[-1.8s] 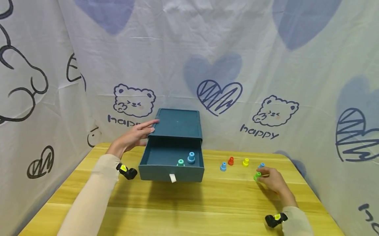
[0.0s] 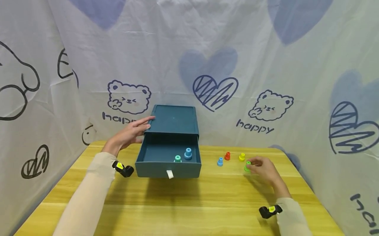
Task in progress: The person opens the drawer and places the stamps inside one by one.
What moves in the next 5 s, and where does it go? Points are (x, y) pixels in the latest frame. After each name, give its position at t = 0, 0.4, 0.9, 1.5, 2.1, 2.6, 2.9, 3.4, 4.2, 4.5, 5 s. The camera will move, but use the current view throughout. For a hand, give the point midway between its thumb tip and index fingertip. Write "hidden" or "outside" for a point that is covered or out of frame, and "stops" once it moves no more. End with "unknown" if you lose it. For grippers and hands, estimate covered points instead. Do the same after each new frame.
green stamp: (248, 167) (242, 162) (236, 158) (231, 156) (228, 151) (224, 144) (220, 142) (209, 140) (192, 139) (186, 138) (179, 139)
right hand: (242, 162) (236, 157) (231, 153) (226, 151) (223, 148) (220, 141) (215, 140) (205, 137) (188, 135) (183, 135) (176, 136)

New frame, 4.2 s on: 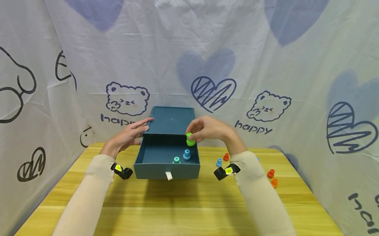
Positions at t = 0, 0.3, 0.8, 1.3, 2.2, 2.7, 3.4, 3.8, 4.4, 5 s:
green stamp: (190, 140) (185, 139) (178, 140) (172, 142) (159, 155) stops
right hand: (187, 136) (182, 136) (175, 137) (168, 140) (157, 142) (160, 139) (170, 143) (173, 157) (174, 170) (170, 177)

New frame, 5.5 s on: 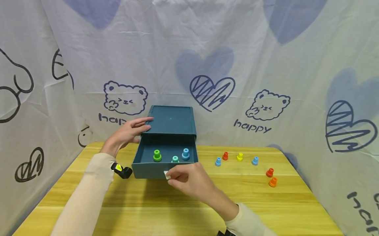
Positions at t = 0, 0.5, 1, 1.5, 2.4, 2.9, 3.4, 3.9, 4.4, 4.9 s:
teal drawer with white tab: (166, 161) (166, 156) (167, 152) (168, 148) (169, 142) stops
right hand: (167, 176) (167, 167) (167, 159) (168, 153) (169, 145) (169, 146) (169, 155) (165, 158) (166, 161) (166, 166)

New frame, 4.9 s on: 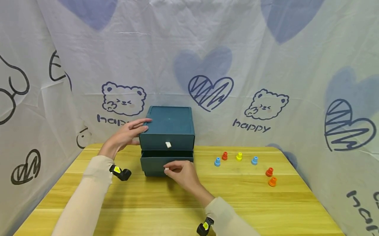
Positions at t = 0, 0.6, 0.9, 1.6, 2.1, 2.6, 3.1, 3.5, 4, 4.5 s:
teal drawer with white tab: (167, 163) (166, 165) (166, 166) (165, 170) (165, 173) (165, 176) stops
right hand: (165, 166) (164, 171) (163, 173) (162, 179) (162, 184) (163, 189) (163, 191) stops

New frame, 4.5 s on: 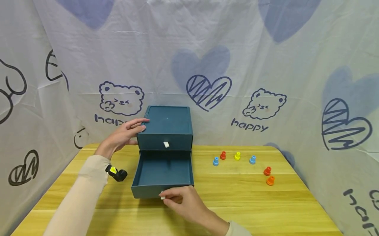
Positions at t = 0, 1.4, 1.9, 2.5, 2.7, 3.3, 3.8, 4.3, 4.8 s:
right hand: (162, 194) (204, 167) (221, 161) (245, 158) (249, 160) (258, 170) (262, 172) (264, 176) (258, 173)

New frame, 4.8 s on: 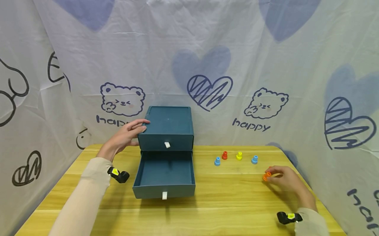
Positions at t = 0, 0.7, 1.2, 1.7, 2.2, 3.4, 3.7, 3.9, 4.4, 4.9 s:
orange stamp: (266, 177) (247, 171) (235, 165) (217, 160) (200, 158) (169, 161) (165, 163) (162, 165) (160, 170) (155, 179)
right hand: (260, 173) (241, 167) (229, 162) (213, 157) (196, 156) (168, 159) (163, 160) (160, 162) stops

